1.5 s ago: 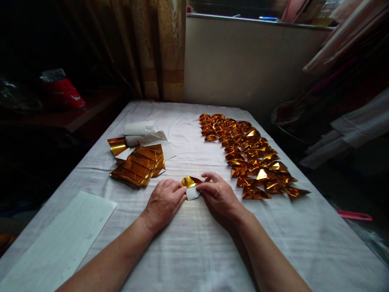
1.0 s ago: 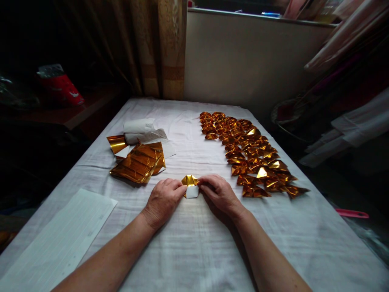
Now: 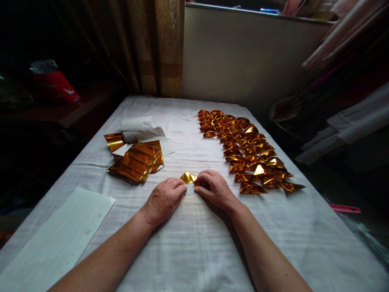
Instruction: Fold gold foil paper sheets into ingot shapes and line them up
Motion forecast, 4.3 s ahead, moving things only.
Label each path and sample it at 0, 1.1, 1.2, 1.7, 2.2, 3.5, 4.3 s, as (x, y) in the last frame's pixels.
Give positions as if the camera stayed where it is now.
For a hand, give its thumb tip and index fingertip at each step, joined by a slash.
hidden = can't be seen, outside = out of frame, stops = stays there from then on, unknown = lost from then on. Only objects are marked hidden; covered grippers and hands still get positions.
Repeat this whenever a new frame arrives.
left hand: (184, 191)/(186, 192) (184, 196)/(186, 192) (184, 194)/(186, 192) (183, 197)/(187, 189) (182, 192)/(187, 189) (177, 181)/(178, 178) (179, 183)/(183, 180)
right hand: (196, 188)/(196, 185) (197, 194)/(193, 186) (195, 193)/(193, 187) (203, 192)/(193, 186) (195, 187)/(192, 185) (197, 179)/(195, 180) (185, 191)/(187, 174)

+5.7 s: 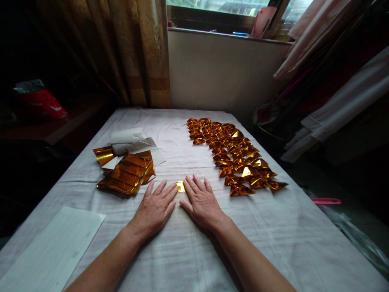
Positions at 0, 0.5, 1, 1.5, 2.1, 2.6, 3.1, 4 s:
left hand: (174, 202)/(180, 189) (170, 192)/(171, 189) (169, 189)/(168, 189) (168, 189)/(166, 192) (166, 188)/(165, 192) (169, 191)/(167, 195) (168, 190)/(166, 194) (170, 192)/(168, 197)
right hand: (180, 200)/(182, 182) (183, 196)/(184, 180) (187, 190)/(183, 186) (190, 189)/(183, 186) (188, 189)/(186, 193) (188, 188)/(186, 193) (186, 190)/(183, 195) (187, 189)/(182, 191)

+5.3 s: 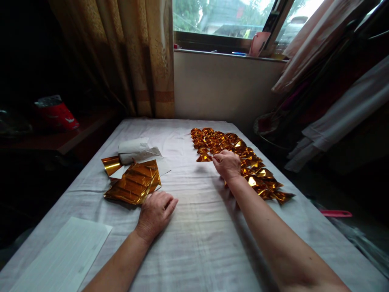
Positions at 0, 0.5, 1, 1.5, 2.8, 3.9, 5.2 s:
gold foil paper sheet: (134, 182) (134, 182) (134, 182) (133, 182) (164, 186) (184, 191) (184, 191)
left hand: (176, 199)/(171, 205) (175, 198)/(171, 205) (174, 198)/(171, 205) (163, 193)/(162, 190) (164, 198)/(166, 196) (181, 208)/(185, 199) (185, 208)/(188, 195)
right hand: (214, 157)/(214, 160) (212, 154)/(214, 157) (193, 185)/(191, 187) (194, 187)/(190, 187) (184, 197)/(181, 195) (203, 199)/(194, 192) (196, 187)/(195, 177)

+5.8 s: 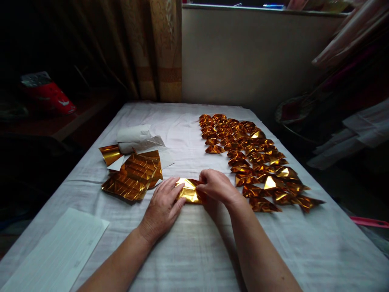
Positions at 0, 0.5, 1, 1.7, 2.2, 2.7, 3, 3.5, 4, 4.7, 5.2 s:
left hand: (182, 198)/(185, 185) (175, 188)/(174, 186) (172, 186)/(170, 190) (171, 187)/(175, 179) (182, 198)/(187, 192) (182, 197)/(188, 192) (182, 198)/(188, 192) (184, 200)/(188, 194) (188, 202)/(189, 196) (181, 205)/(187, 192) (171, 208)/(181, 196)
right hand: (201, 189)/(201, 186) (195, 189)/(191, 189) (194, 185)/(193, 189) (194, 185)/(193, 188) (196, 184)/(195, 185) (192, 195)/(194, 196) (194, 203)/(198, 204) (192, 215)/(187, 199) (200, 224)/(196, 203) stops

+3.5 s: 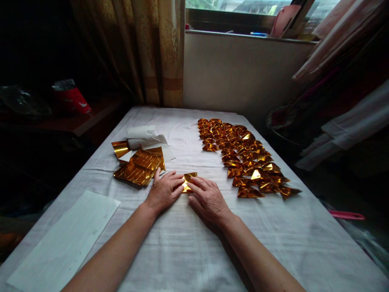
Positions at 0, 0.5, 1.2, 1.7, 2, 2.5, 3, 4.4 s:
left hand: (183, 187)/(187, 182) (186, 188)/(187, 183) (180, 191)/(186, 181) (172, 193)/(181, 184) (173, 193)/(182, 188) (172, 193)/(181, 187) (176, 198)/(179, 186) (173, 187)/(175, 185)
right hand: (190, 198)/(186, 185) (196, 206)/(193, 190) (196, 206)/(194, 190) (197, 206)/(193, 191) (189, 203)/(189, 185) (192, 206)/(194, 186) (196, 199)/(194, 184) (190, 182)/(194, 185)

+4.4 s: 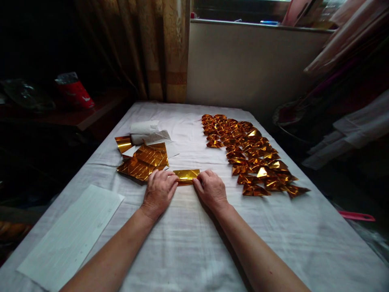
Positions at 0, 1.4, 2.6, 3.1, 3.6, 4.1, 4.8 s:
gold foil paper sheet: (186, 176) (186, 175) (185, 175) (186, 175) (186, 176) (189, 174) (184, 185)
left hand: (177, 183)/(179, 180) (187, 196)/(189, 183) (178, 194)/(182, 185) (177, 194)/(181, 184) (177, 193)/(181, 184) (173, 186)/(174, 173) (171, 181)/(168, 169)
right hand: (194, 178)/(198, 181) (189, 193)/(187, 180) (187, 196)/(185, 179) (200, 183)/(201, 173) (200, 181)/(199, 177) (202, 179)/(202, 170) (197, 186)/(195, 176)

